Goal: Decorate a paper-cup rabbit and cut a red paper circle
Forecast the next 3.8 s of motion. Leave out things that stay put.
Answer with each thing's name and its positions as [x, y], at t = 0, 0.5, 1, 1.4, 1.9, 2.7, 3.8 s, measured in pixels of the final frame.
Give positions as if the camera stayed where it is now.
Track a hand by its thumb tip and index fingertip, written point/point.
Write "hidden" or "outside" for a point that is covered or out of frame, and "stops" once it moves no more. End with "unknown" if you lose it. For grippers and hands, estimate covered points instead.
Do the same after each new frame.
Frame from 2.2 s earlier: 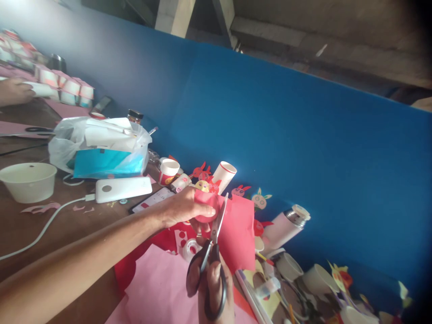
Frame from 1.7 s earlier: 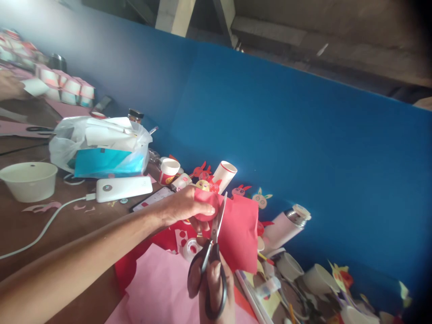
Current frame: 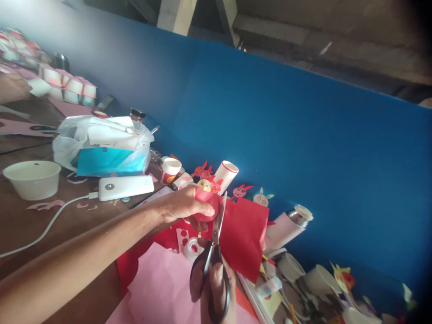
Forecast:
red paper sheet: [234, 230] [234, 231] [233, 229] [228, 227] [224, 226] [218, 226] [225, 221]
right hand: [217, 262]/[198, 244] [216, 260]/[199, 244] [214, 261]/[196, 245] [213, 262]/[193, 248] [213, 260]/[192, 258] [210, 260]/[192, 267] [216, 252]/[205, 248]

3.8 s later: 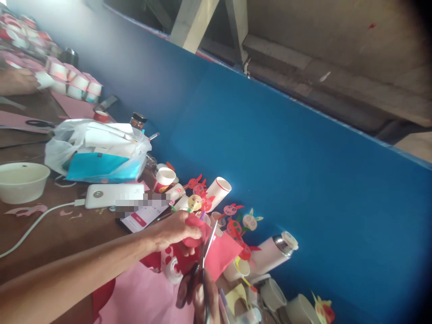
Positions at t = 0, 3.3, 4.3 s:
black-handled scissors: [203, 267] [206, 283] [206, 287]
red paper sheet: [211, 249] [215, 271] [215, 272]
left hand: [204, 234]/[203, 239] [206, 257]/[207, 260] [206, 257]/[207, 259]
right hand: [197, 285]/[187, 275] [192, 289]/[187, 286] [194, 300]/[185, 290]

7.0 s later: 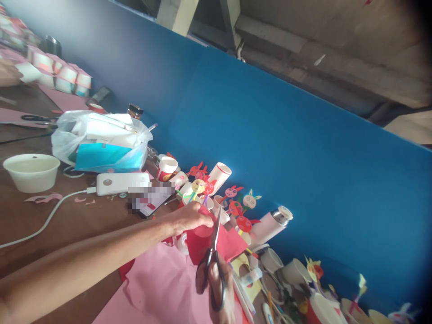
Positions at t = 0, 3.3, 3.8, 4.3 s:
red paper sheet: [213, 242] [199, 244] [193, 245] [192, 253]
left hand: [214, 224]/[209, 226] [209, 234]/[207, 219] [208, 233]/[210, 223] [217, 242]/[216, 234]

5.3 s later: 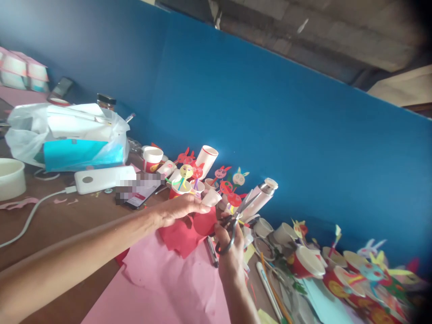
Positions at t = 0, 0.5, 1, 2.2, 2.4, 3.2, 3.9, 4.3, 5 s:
black-handled scissors: [234, 221] [229, 221] [227, 220] [203, 224] stops
left hand: [211, 210]/[206, 215] [207, 234]/[211, 224] unknown
right hand: [219, 223]/[222, 216] [213, 225]/[218, 217] [212, 224]/[215, 216] [197, 234]/[193, 223] [197, 234]/[192, 223] [198, 233]/[191, 227] [199, 234]/[192, 225] [200, 234]/[190, 229] [198, 233]/[188, 241]

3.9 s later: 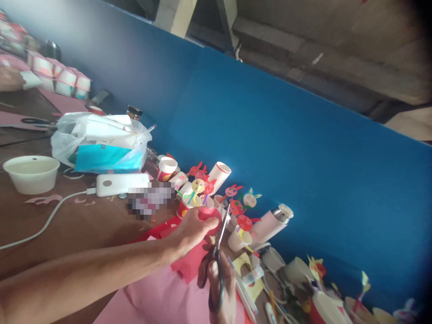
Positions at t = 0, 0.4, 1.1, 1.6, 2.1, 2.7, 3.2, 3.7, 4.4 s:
black-handled scissors: [217, 250] [217, 250] [217, 251] [218, 251] [218, 249] [227, 247] [236, 246] [245, 244] [249, 251]
red paper sheet: [194, 252] [194, 254] [194, 253] [193, 252] [192, 252] [193, 250] [200, 254] [203, 268] [203, 256]
left hand: [219, 218]/[218, 221] [221, 218]/[218, 221] [220, 218]/[220, 219] [221, 218]/[219, 220] [223, 219]/[220, 220] [220, 217]/[219, 219] [226, 238]/[224, 240] [227, 269]/[225, 267] [229, 239]/[227, 241]
right hand: [212, 259]/[203, 246] [213, 259]/[201, 251] [212, 259]/[198, 265] [214, 259]/[200, 256] [215, 258]/[199, 275] [226, 254]/[209, 265] unknown

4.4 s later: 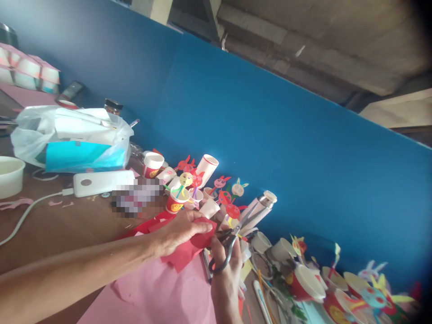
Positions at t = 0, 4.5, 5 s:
black-handled scissors: [233, 236] [206, 240] [208, 239]
red paper sheet: [190, 245] [177, 239] [177, 238]
left hand: [214, 226]/[213, 229] [202, 212]/[207, 212] [205, 214]/[205, 214]
right hand: [216, 236]/[218, 228] [199, 254]/[192, 248] [201, 250]/[195, 243]

